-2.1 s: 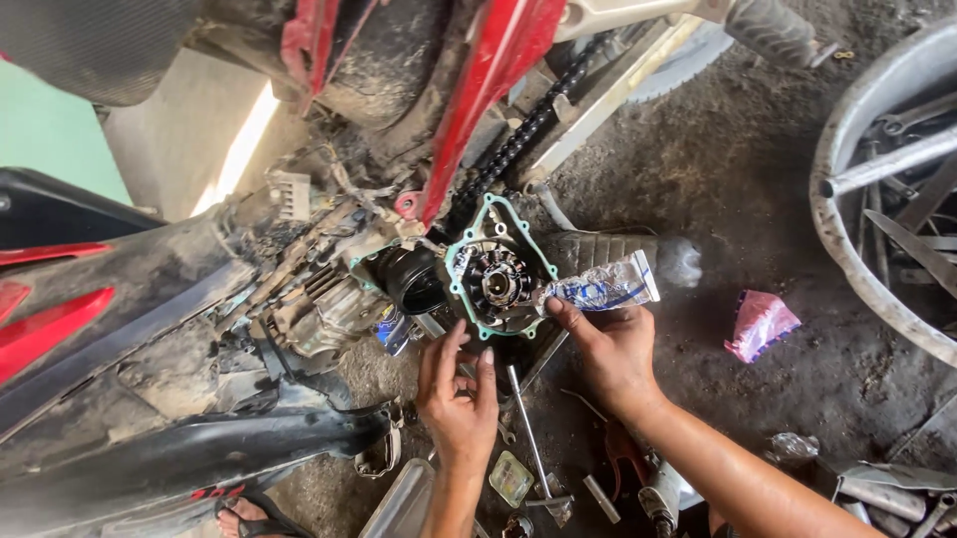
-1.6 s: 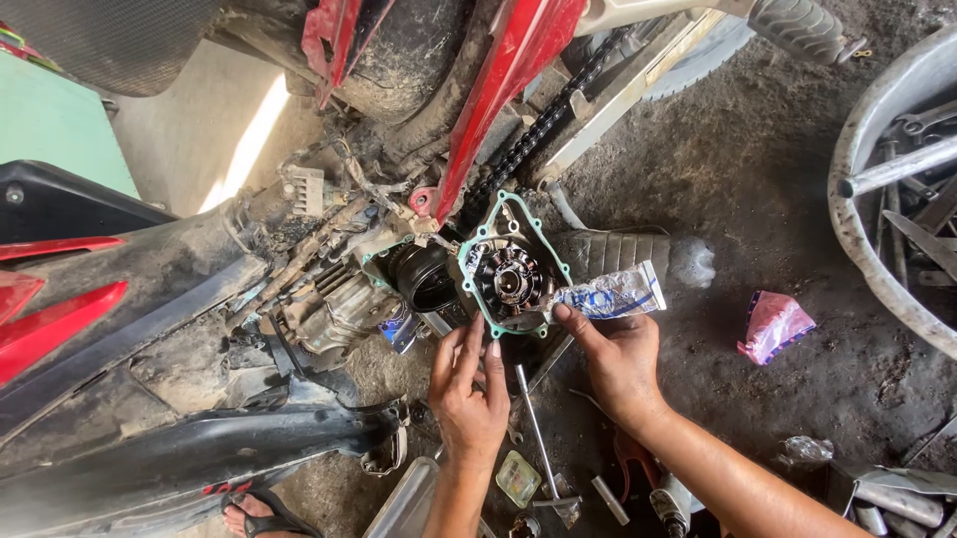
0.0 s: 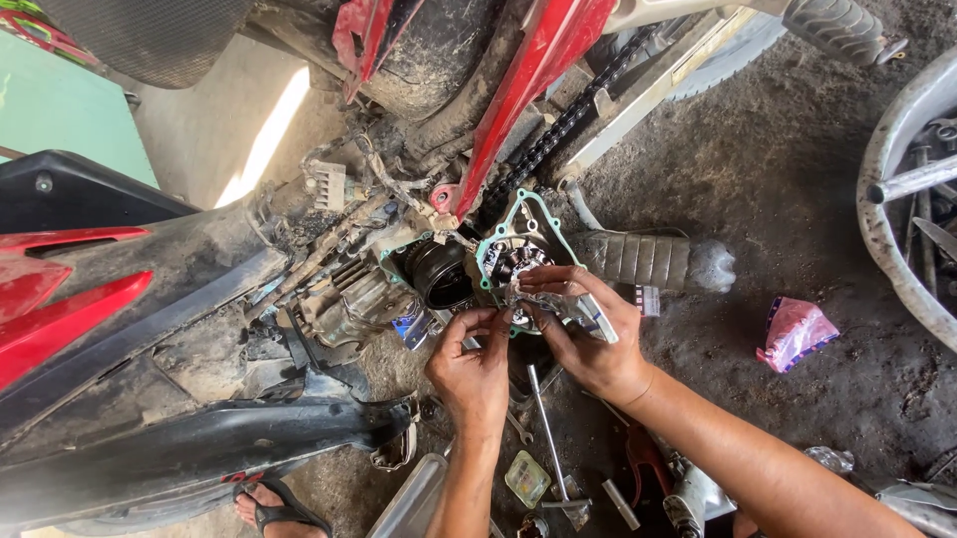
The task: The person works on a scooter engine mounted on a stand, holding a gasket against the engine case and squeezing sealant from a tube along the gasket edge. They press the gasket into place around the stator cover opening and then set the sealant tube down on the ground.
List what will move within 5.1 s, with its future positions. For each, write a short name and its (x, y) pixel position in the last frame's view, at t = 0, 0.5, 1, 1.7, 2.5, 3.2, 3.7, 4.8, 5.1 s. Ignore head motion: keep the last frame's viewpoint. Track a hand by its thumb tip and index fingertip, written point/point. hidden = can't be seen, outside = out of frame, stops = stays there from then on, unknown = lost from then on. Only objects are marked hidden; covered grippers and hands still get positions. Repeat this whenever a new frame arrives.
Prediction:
silver and blue sealant tube: (571, 308) (569, 306) (574, 302) (604, 260) (647, 289) (632, 331) (630, 332) (631, 310) (601, 305)
stator cover with green gasket: (526, 266) (525, 266) (527, 264) (524, 266) (532, 268) (544, 274) (545, 274) (538, 267) (530, 268)
left hand: (505, 316)/(494, 312) (507, 317)/(496, 313) (506, 314)/(496, 313) (512, 320)/(496, 319) (470, 313)/(510, 297) (512, 286)/(511, 293) (519, 279)/(512, 289) (480, 321)/(481, 330) (480, 401)/(476, 400)
right hand: (531, 309)/(531, 288) (530, 304)/(532, 284) (533, 302)/(535, 277) (558, 277)/(560, 272) (605, 299)/(608, 290) (584, 333)/(594, 322) (585, 333)/(593, 324) (581, 313)/(592, 299) (554, 305)/(563, 284)

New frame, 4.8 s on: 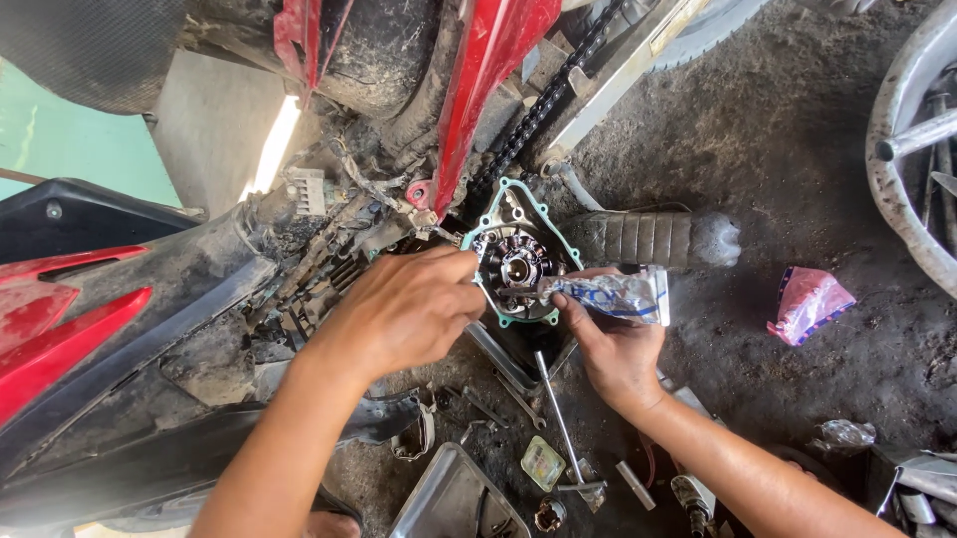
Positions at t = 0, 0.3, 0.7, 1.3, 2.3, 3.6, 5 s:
silver and blue sealant tube: (609, 294) (573, 292) (555, 311) (544, 317) (535, 316) (525, 306) (760, 352)
left hand: (457, 314)/(460, 323) (466, 392)/(462, 391) (512, 474)/(504, 473) (520, 506)/(517, 498) (539, 519)/(536, 511) (552, 522)/(553, 510) (489, 393)/(494, 395)
right hand: (559, 300)/(569, 285) (530, 294)/(536, 272) (525, 306)/(520, 284) (516, 310)/(513, 293) (519, 324)/(516, 300) (506, 300)/(506, 276) (526, 408)/(532, 387)

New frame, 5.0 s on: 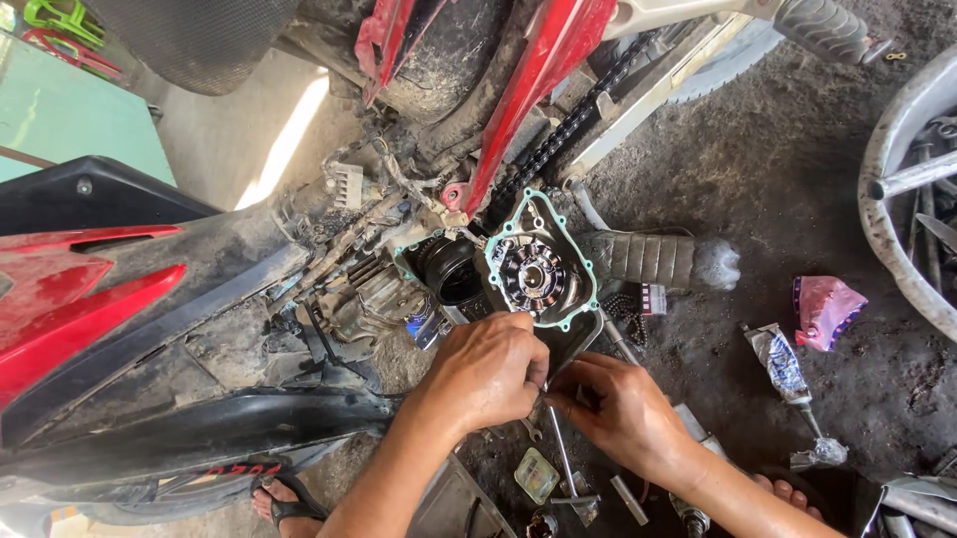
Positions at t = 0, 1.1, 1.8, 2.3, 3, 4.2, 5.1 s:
stator cover with green gasket: (540, 265) (533, 259) (532, 259) (533, 258) (531, 258) (531, 256) (529, 245)
left hand: (517, 388)/(523, 390) (493, 306)/(478, 293) (503, 302)/(486, 287) (503, 300)/(487, 285) (499, 301)/(485, 286) (507, 302)/(489, 280) (512, 297)/(487, 271)
right hand: (553, 404)/(557, 384) (523, 305)/(526, 306) (521, 304)/(523, 304) (520, 302)/(520, 302) (513, 294)/(516, 301) (510, 289)/(512, 282) (510, 281)/(509, 279)

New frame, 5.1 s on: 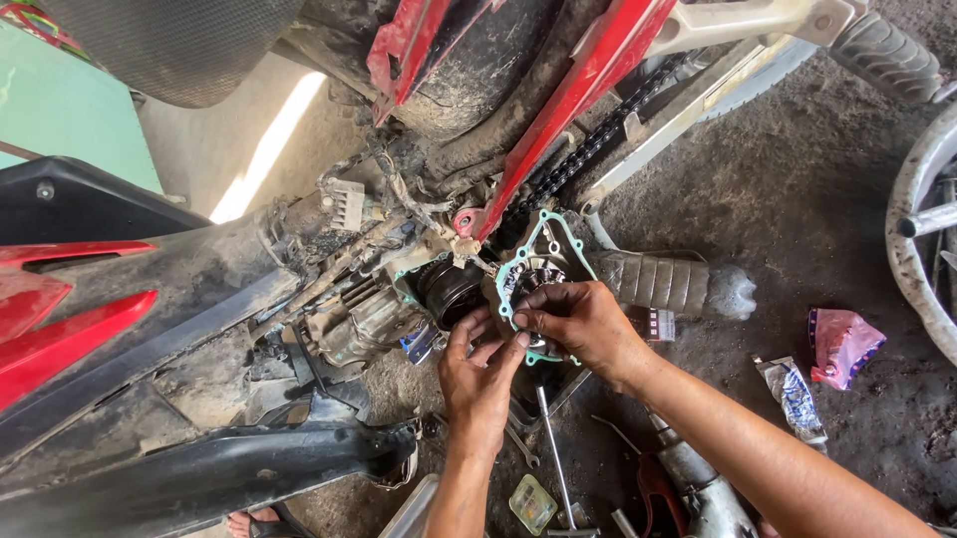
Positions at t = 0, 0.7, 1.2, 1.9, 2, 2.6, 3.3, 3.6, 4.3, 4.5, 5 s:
right hand: (522, 321)/(519, 317) (521, 316)/(519, 317) (548, 335)/(526, 305) (551, 356)/(519, 309) (552, 359)/(521, 311) (542, 343)/(537, 332) (550, 350)/(544, 331) (552, 361)/(546, 336) (549, 364)/(542, 337) (550, 359)/(544, 330) (535, 347)/(534, 332)

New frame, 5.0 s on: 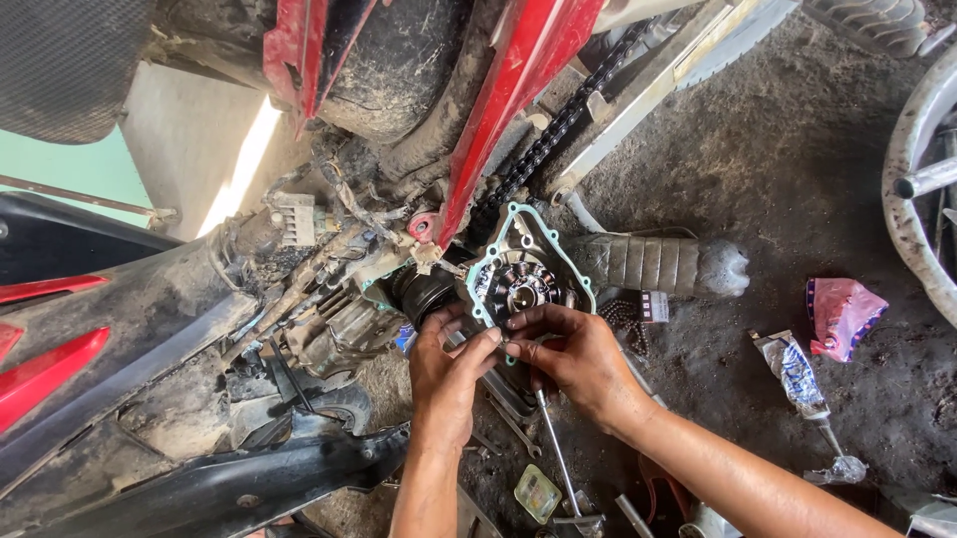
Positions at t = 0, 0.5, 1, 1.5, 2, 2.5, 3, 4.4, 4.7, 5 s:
right hand: (511, 347)/(511, 331) (513, 345)/(509, 331) (514, 338)/(513, 327) (510, 340)/(513, 322) (505, 343)/(507, 325) (514, 347)/(510, 328) (539, 391)/(513, 337) (589, 361)/(580, 323) (705, 348)/(712, 312) (603, 361)/(556, 323)

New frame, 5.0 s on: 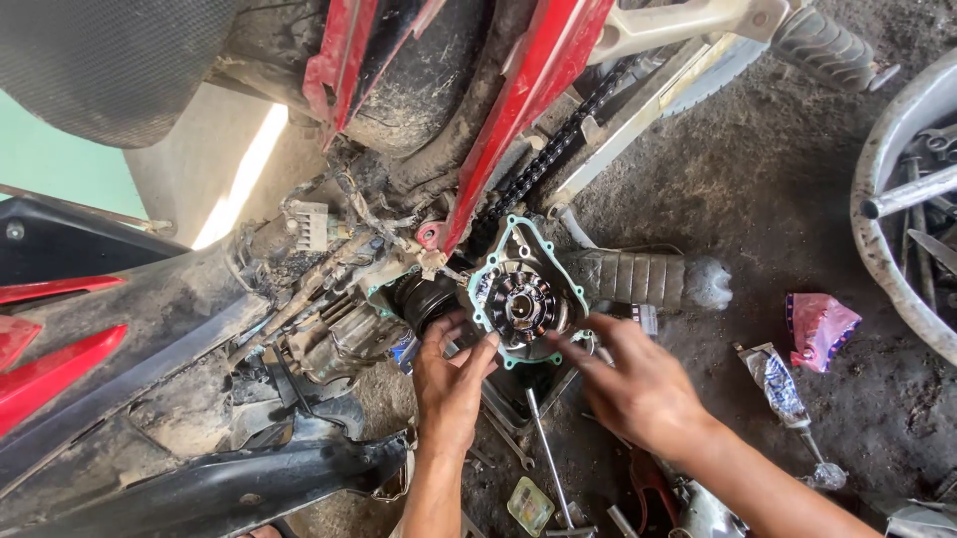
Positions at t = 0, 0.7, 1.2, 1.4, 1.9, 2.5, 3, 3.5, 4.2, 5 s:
silver and blue sealant tube: (776, 384) (776, 384) (776, 384) (776, 384) (776, 384) (784, 386) (707, 338) (675, 380) (540, 438) (538, 431)
left hand: (492, 338)/(467, 315) (489, 338)/(469, 314) (491, 337)/(465, 314) (489, 337)/(466, 316) (471, 363)/(445, 335) (471, 413)/(449, 390) (470, 396)/(457, 369) (593, 450)/(581, 420) (499, 337)/(445, 308) (497, 338)/(449, 307)
right hand: (605, 367)/(560, 330) (530, 364)/(492, 319) (592, 341)/(566, 297) (699, 341)/(702, 302) (762, 400)/(817, 356) (786, 395)/(793, 373) (678, 346)/(675, 336) (644, 377)/(644, 361) (545, 387)/(546, 368) (535, 386)/(538, 369)

